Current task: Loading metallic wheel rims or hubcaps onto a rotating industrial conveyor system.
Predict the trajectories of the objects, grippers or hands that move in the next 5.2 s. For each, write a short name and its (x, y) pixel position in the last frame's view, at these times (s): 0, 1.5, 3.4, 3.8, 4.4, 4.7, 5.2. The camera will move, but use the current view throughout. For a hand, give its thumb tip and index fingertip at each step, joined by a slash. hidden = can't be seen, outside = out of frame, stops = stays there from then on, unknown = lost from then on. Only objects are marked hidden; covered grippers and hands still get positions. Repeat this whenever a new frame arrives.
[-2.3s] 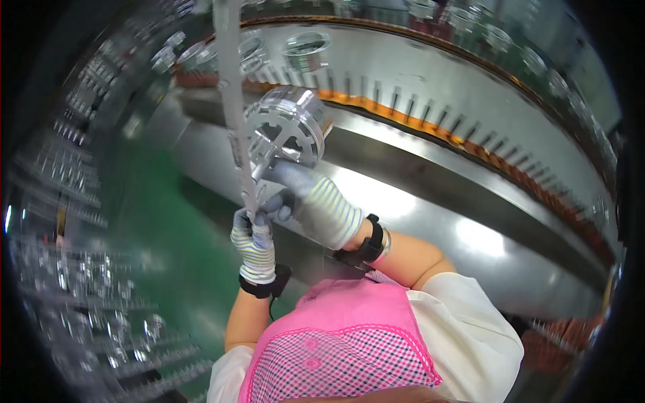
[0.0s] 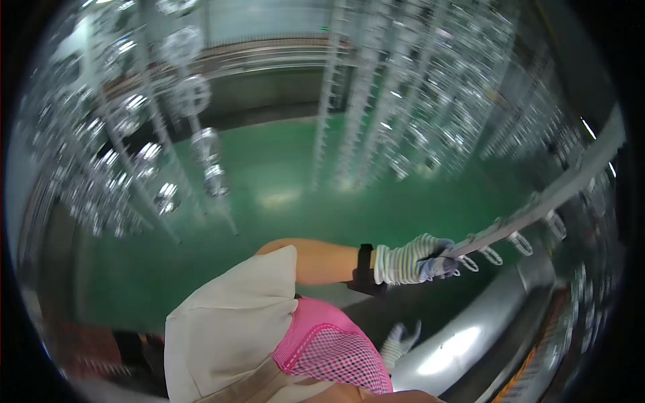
long grey hook rack: (524, 217) (152, 27) hidden hidden hidden hidden hidden
long grey hook rack: hidden (119, 73) (511, 185) (546, 200) (533, 207) (551, 194) (575, 196)
chrome wheel rim: hidden (158, 201) (459, 345) (550, 358) (571, 357) (569, 354) (589, 327)
chrome wheel rim: hidden (128, 157) (525, 298) (545, 293) (540, 258) (550, 258) (587, 247)
chrome wheel rim: hidden (132, 103) (530, 226) (551, 213) (543, 181) (556, 190) (586, 230)
left hand: (473, 262)/(476, 262) (121, 98)/(123, 95) (523, 146)/(534, 153) (550, 160)/(563, 166) (549, 159)/(546, 148) (563, 162)/(563, 158) (580, 173)/(586, 181)
right hand: (408, 337)/(430, 332) (146, 53)/(153, 39) (434, 334)/(428, 335) (504, 369)/(511, 372) (541, 379)/(538, 385) (529, 384)/(525, 392) (543, 257)/(537, 256)

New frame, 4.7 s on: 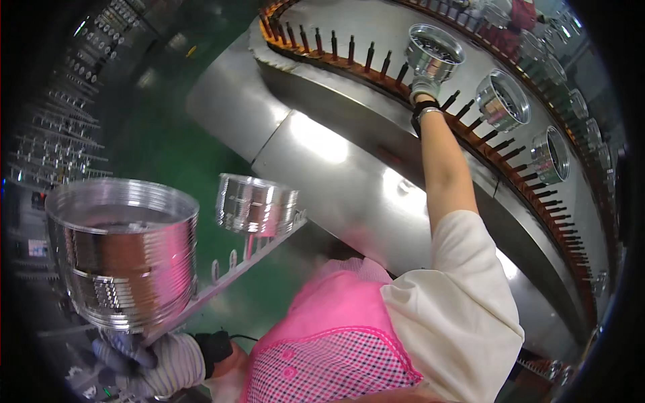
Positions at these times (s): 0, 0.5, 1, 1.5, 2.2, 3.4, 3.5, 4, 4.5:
long grey hook rack: (166, 324) (163, 369) outside outside outside outside outside hidden hidden
chrome wheel rim: (434, 53) (438, 36) (438, 36) (438, 36) hidden hidden hidden hidden hidden
chrome wheel rim: (256, 205) (328, 328) (558, 236) (570, 177) (595, 179) stops
chrome wheel rim: (123, 252) (157, 175) (217, 330) outside outside (609, 212) stops
chrome wheel rim: hidden hidden hidden hidden hidden (582, 340) (575, 340) (551, 302) (583, 196)
left hand: (117, 372)/(96, 347) (103, 374)/(91, 356) unknown
right hand: (419, 76)/(426, 76) (289, 272)/(281, 267) (525, 195)/(518, 187) (537, 186)/(540, 180) outside unknown

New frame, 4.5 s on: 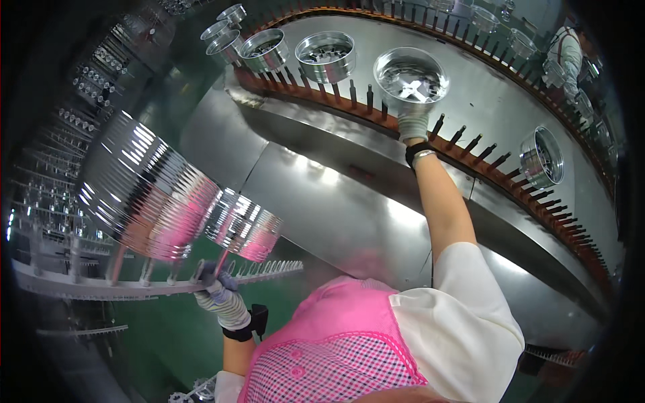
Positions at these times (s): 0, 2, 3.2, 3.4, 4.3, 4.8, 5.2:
long grey hook rack: (166, 288) outside hidden hidden hidden hidden hidden
chrome wheel rim: (410, 79) (561, 141) (561, 141) (561, 141) hidden hidden hidden
chrome wheel rim: (243, 226) (610, 235) (610, 235) (610, 235) hidden hidden hidden
chrome wheel rim: (146, 188) hidden (582, 180) (589, 189) hidden hidden hidden
right hand: (406, 100)/(415, 90) (521, 315)/(526, 299) (568, 201)/(565, 199) (575, 212)/(573, 207) (409, 400)/(388, 398) outside unknown

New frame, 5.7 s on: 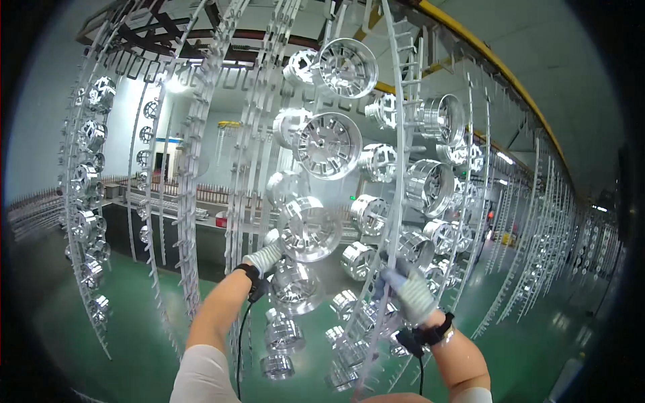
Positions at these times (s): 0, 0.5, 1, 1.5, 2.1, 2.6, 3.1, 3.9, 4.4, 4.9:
long grey hook rack: (394, 232) (381, 206) (366, 233) hidden hidden hidden hidden hidden hidden hidden
long grey hook rack: (287, 217) (277, 211) (290, 238) (454, 256) (568, 306) (575, 303) (561, 319) (570, 309) (582, 320) (568, 323)
chrome wheel rim: (277, 366) (332, 380) (406, 386) (476, 377) (572, 352) hidden hidden hidden hidden hidden
chrome wheel rim: (284, 334) (278, 399) outside (494, 348) (579, 336) hidden hidden (581, 339) hidden hidden
chrome wheel rim: (295, 289) (292, 334) (349, 332) (494, 301) (592, 309) (599, 305) (588, 321) (596, 305) hidden hidden
chrome wheel rim: (307, 229) (312, 240) (371, 213) (501, 219) (579, 255) (606, 272) (598, 279) (601, 281) hidden hidden
chrome wheel rim: (328, 145) (332, 116) (378, 88) hidden hidden hidden hidden hidden hidden hidden
chrome wheel rim: (346, 69) (355, 41) hidden hidden hidden hidden hidden hidden hidden hidden
left hand: (286, 240)/(294, 233) (277, 262)/(283, 263) (287, 248)/(293, 254) (462, 233)/(454, 232) (578, 281)/(581, 274) (576, 279)/(583, 278) (566, 301)/(568, 300) (572, 285)/(574, 290) (584, 300)/(588, 305) (571, 303)/(573, 310)
right hand: (387, 273)/(385, 263) (372, 226)/(372, 221) (359, 253)/(366, 239) (478, 355)/(479, 346) outside outside unknown

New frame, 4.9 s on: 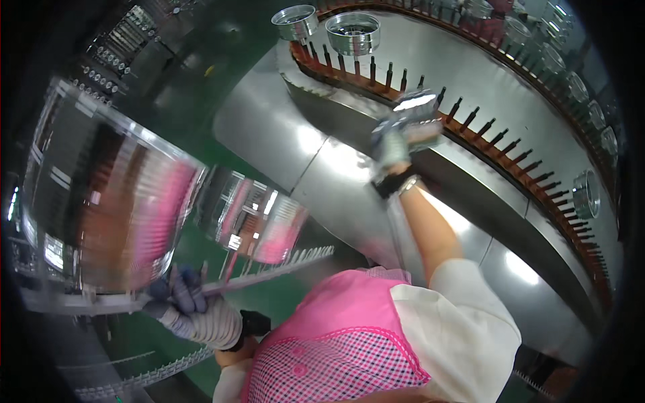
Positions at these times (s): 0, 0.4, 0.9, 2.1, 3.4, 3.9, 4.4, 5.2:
long grey hook rack: (197, 291) (251, 379) outside hidden hidden hidden hidden hidden
chrome wheel rim: (415, 116) (405, 46) (395, 42) (395, 42) hidden hidden hidden hidden
chrome wheel rim: (250, 215) (259, 287) (266, 328) (611, 201) (611, 176) stops
chrome wheel rim: (109, 191) (116, 382) hidden hidden (543, 394) (608, 200) hidden hidden
left hand: (147, 300)/(163, 287) outside outside unknown
right hand: (379, 121)/(373, 123) (407, 76)/(411, 68) (355, 192)/(355, 177) (581, 192)/(575, 191) (475, 379)/(462, 384) (588, 202)/(581, 202) (559, 327)/(558, 317) (599, 255)/(594, 250)

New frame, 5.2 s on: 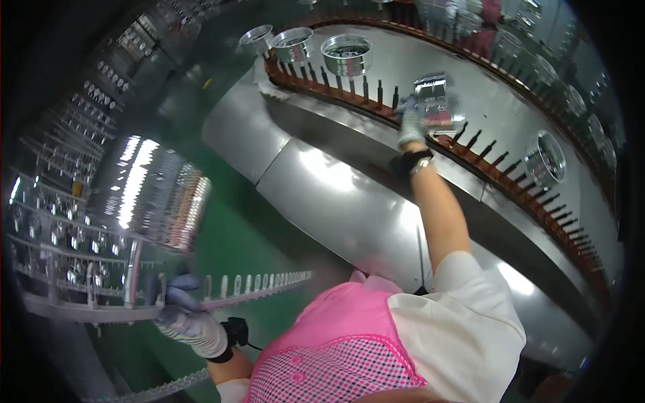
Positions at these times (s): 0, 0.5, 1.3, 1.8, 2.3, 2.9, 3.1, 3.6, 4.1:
long grey hook rack: (161, 311) (205, 367) (409, 246) (421, 292) (465, 341) hidden hidden hidden hidden
chrome wheel rim: (435, 103) (410, 67) (394, 62) (394, 62) (394, 62) hidden hidden hidden hidden
chrome wheel rim: (149, 193) (151, 264) (487, 223) (578, 195) (518, 130) hidden hidden hidden hidden
left hand: (165, 318)/(156, 285) (194, 380)/(202, 345) (428, 313)/(387, 267) (445, 288)/(418, 256) (483, 327)/(453, 303) unknown
right hand: (385, 103)/(378, 104) (387, 85)/(389, 88) (474, 262)/(448, 269) (565, 175)/(557, 173) (510, 154)/(513, 146) (386, 358)/(368, 352) outside outside unknown

